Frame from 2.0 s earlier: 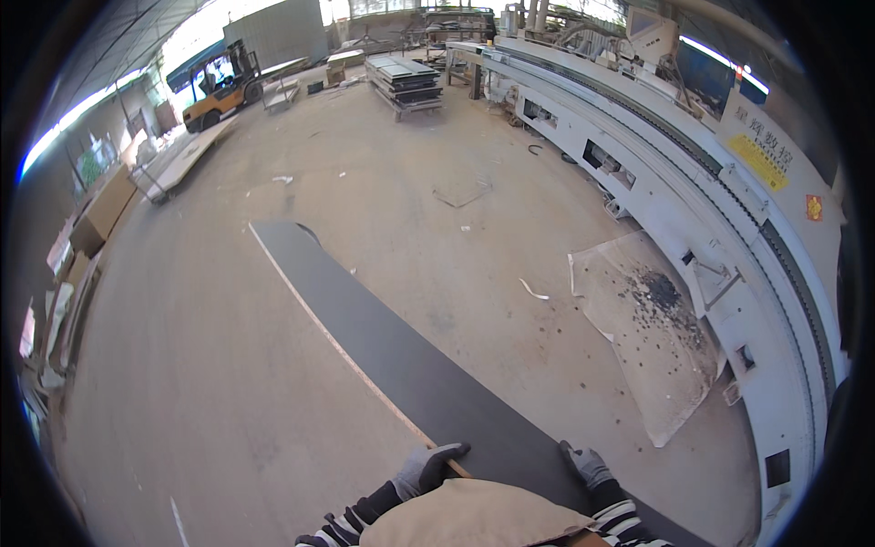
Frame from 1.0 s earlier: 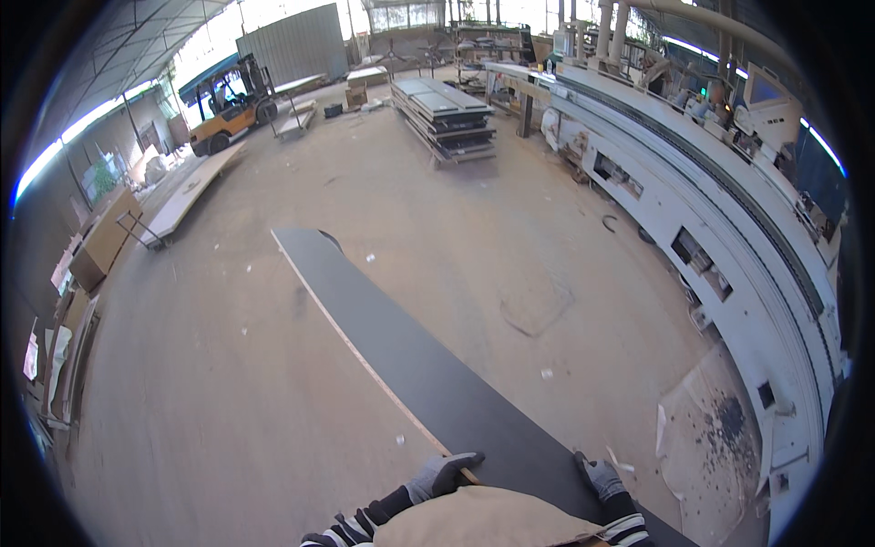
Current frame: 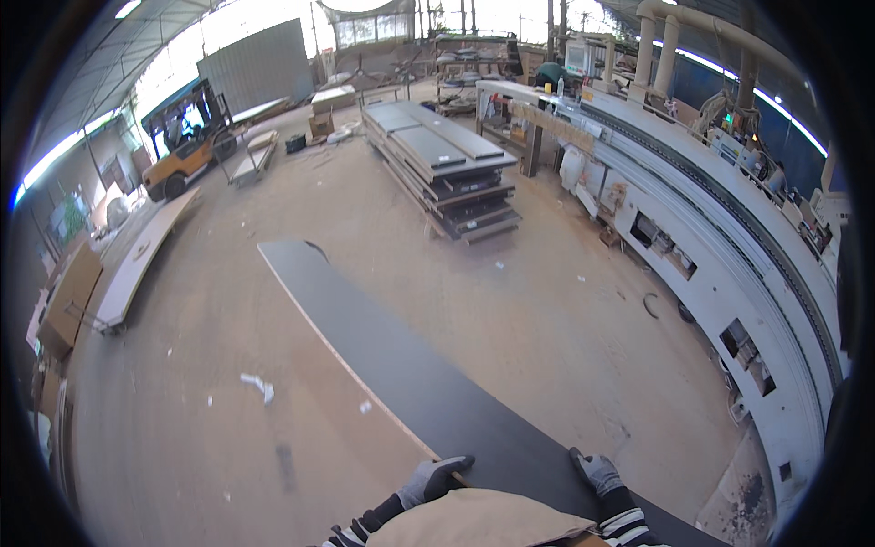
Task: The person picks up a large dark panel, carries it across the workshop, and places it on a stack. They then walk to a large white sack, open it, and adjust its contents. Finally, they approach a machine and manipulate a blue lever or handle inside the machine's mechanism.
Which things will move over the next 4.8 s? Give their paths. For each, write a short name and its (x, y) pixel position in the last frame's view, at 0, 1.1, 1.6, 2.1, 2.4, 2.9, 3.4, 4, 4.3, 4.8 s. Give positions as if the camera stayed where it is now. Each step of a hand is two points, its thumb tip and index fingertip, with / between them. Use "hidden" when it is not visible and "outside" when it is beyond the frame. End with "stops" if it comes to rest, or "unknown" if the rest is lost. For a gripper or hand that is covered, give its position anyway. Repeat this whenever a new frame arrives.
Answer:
long dark gray panel: (465, 417) (381, 194) (377, 165) (389, 140) (403, 121) (405, 117) (410, 117) (411, 120) (409, 122) (404, 111)
left hand: (460, 467)/(466, 458) (370, 193)/(377, 193) (358, 166)/(363, 168) (370, 143)/(374, 144) (389, 122)/(395, 125) (397, 126)/(408, 131) (403, 125)/(413, 130) (406, 127)/(416, 133) (406, 125)/(406, 132) (411, 104)/(409, 106)
right hand: (574, 451)/(584, 464) (444, 209)/(453, 221) (416, 164)/(422, 171) (414, 140)/(419, 146) (425, 119)/(429, 119) (417, 111)/(421, 108) (416, 112)/(419, 109) (418, 112)/(421, 109) (416, 116)/(419, 112) (411, 116)/(416, 116)

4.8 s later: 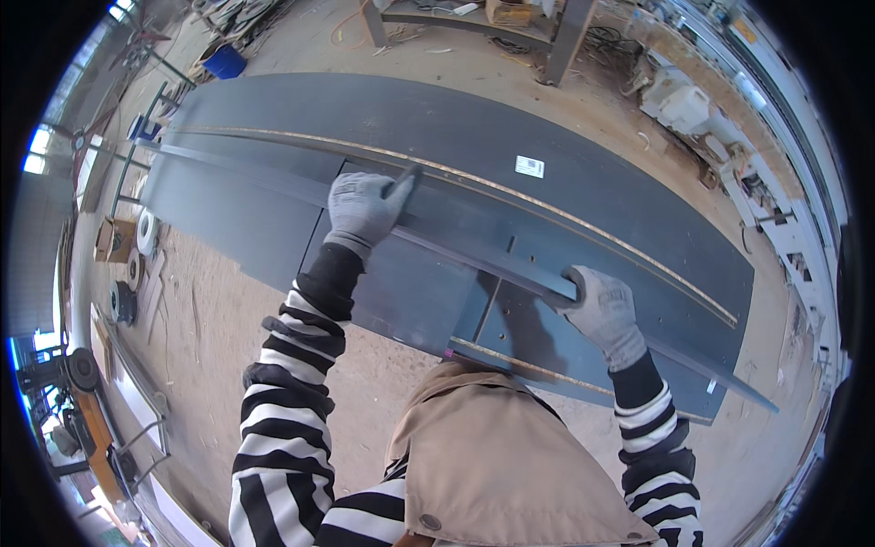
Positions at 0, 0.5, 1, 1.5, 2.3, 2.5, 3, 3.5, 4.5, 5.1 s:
long dark gray panel: (444, 257) (468, 251) (367, 211) (348, 207) (273, 180) (275, 177) (299, 190) (369, 194) (310, 214) (381, 224)
dark edge banding strip: hidden hidden hidden hidden (153, 131) (157, 122) (139, 78) hidden (313, 128) (327, 162)
left hand: (413, 177)/(393, 182) (413, 169)/(386, 193) (288, 192)/(276, 170) (287, 189)/(276, 169) (163, 125)/(166, 126) (154, 117)/(163, 125) (135, 91)/(146, 90) unknown
right hand: (554, 298)/(572, 279) (553, 295)/(568, 273) (568, 303)/(592, 277) (490, 271)/(516, 242) (312, 193)/(321, 162) (307, 192)/(320, 165) (312, 194)/(327, 166) (285, 177)/(297, 150) (266, 137)/(270, 139) (410, 78)/(409, 61)

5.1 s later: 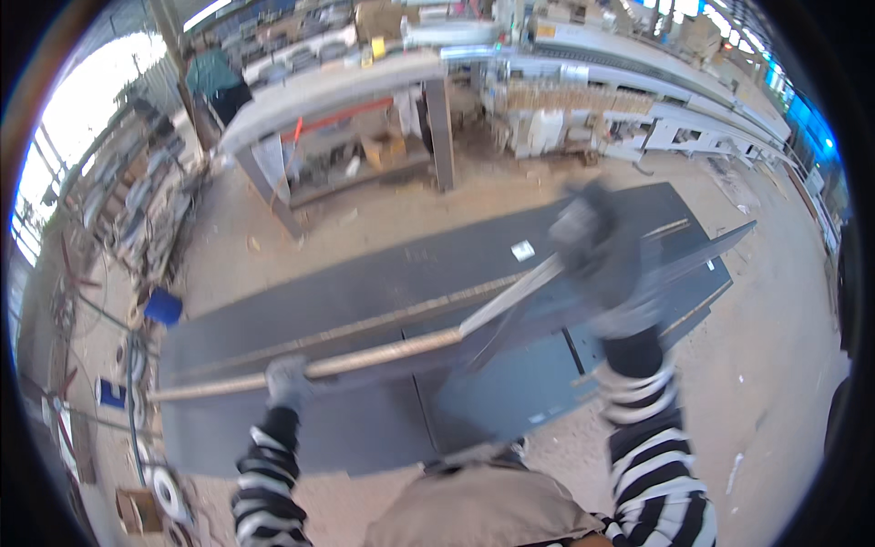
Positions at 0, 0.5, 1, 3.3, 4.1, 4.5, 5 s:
long dark gray panel: (472, 351) (474, 344) (473, 345) (607, 308) (665, 276) (675, 271) (673, 270)
dark edge banding strip: (550, 269) (600, 258) (613, 282) (780, 218) (698, 238) (760, 237) (763, 204)
left hand: (333, 382)/(308, 367) (324, 384)/(302, 369) (462, 362)/(441, 308) (604, 313)/(581, 299) (666, 280)/(657, 255) (684, 273)/(668, 265) (683, 271)/(667, 265)
right hand: (599, 206)/(573, 202) (586, 305)/(572, 270) (516, 298)/(501, 304) (788, 181)/(781, 183) (683, 234)/(676, 237) (750, 197)/(748, 207) (760, 216)/(744, 206)

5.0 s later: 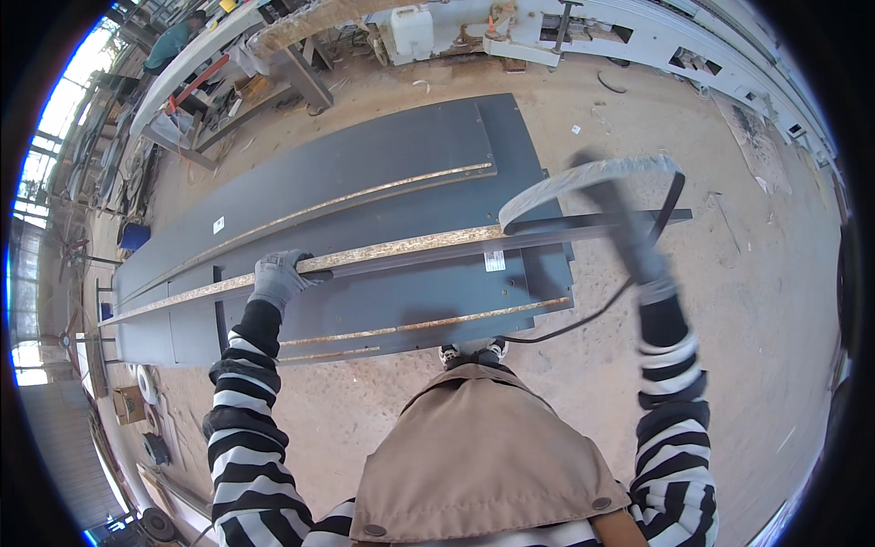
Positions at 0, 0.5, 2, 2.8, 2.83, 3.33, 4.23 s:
long dark gray panel: (280, 280) (164, 338) (489, 209) (723, 179) (722, 182) (725, 200) (359, 155)
dark edge banding strip: (670, 178) (605, 193) (678, 198) (700, 192) (705, 187) (728, 207) (617, 253)
left hand: (330, 278)/(310, 263) (317, 279)/(300, 264) (414, 268)/(391, 244) (537, 256)/(509, 236) (536, 257)/(508, 236) (537, 245)/(512, 223) (522, 166)/(497, 142)
right hand: (630, 208)/(597, 163) (512, 210)/(508, 200) (582, 234)/(591, 206) (683, 171)/(678, 215) (698, 169)/(692, 213) (746, 207)/(727, 209) (628, 199)/(621, 207)

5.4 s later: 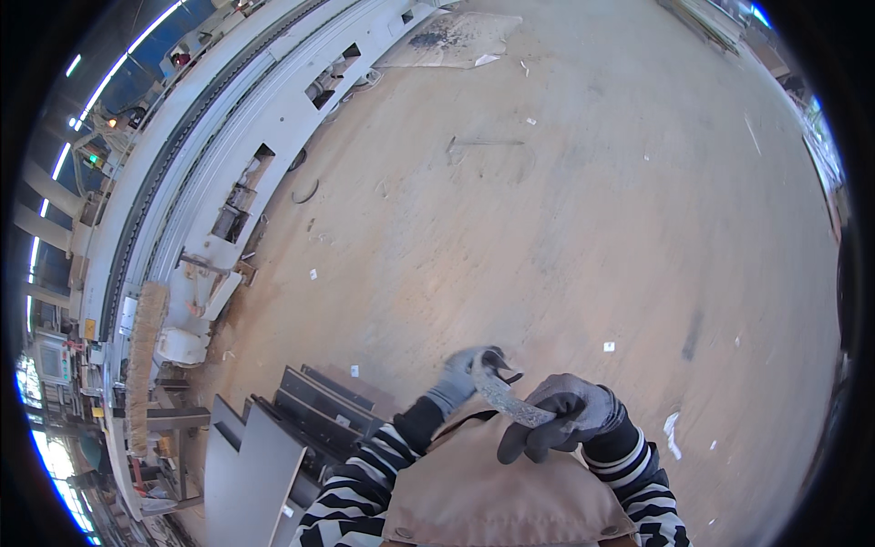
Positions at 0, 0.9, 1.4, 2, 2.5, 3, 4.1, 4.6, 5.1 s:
dark edge banding strip: (495, 390) (393, 81) outside outside outside outside hidden hidden hidden
left hand: (493, 367)/(494, 352) (371, 50)/(359, 57) outside outside outside outside outside outside outside
right hand: (554, 448)/(507, 434) (662, 152)/(654, 159) (622, 62)/(617, 66) (669, 141)/(662, 142) (591, 18)/(588, 20) (623, 64)/(620, 67) (622, 30)/(618, 31) outside (612, 4)/(611, 4)

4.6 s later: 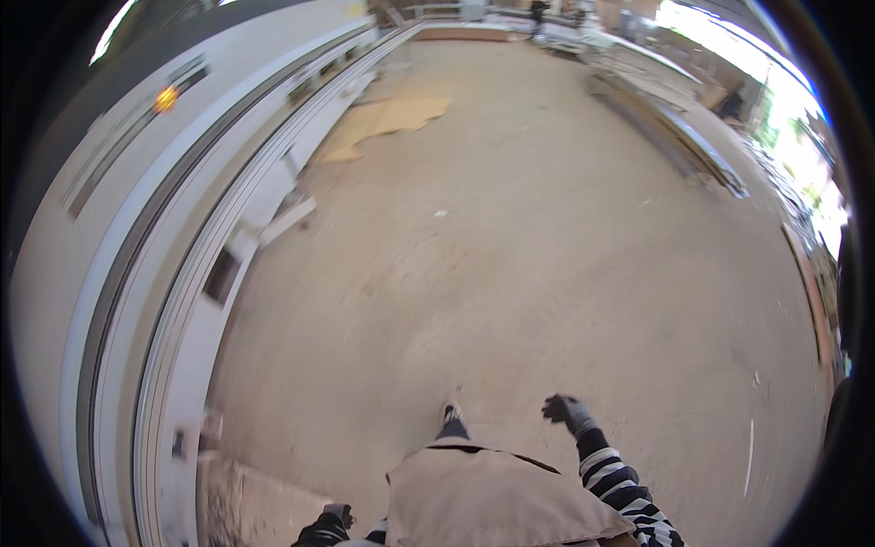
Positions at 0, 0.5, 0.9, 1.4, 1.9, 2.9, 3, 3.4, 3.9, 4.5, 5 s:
left hand: (351, 501)/(351, 505) (452, 249)/(452, 250) (410, 307)/(405, 308) (488, 145)/(489, 147) (472, 163)/(469, 164) (493, 100)/(491, 102) (488, 107)/(487, 109) (475, 77)/(475, 79) (478, 76)/(476, 78) (467, 48)/(468, 50) (458, 55)/(458, 57)
right hand: (558, 395)/(548, 401) (584, 409)/(579, 415) (576, 193)/(569, 197) (609, 269)/(603, 274) (578, 139)/(576, 142) (551, 87)/(549, 91) (540, 77)/(539, 81) (541, 87)/(542, 91) (524, 64)/(523, 65) (519, 65)/(520, 66) (491, 46)/(491, 48)

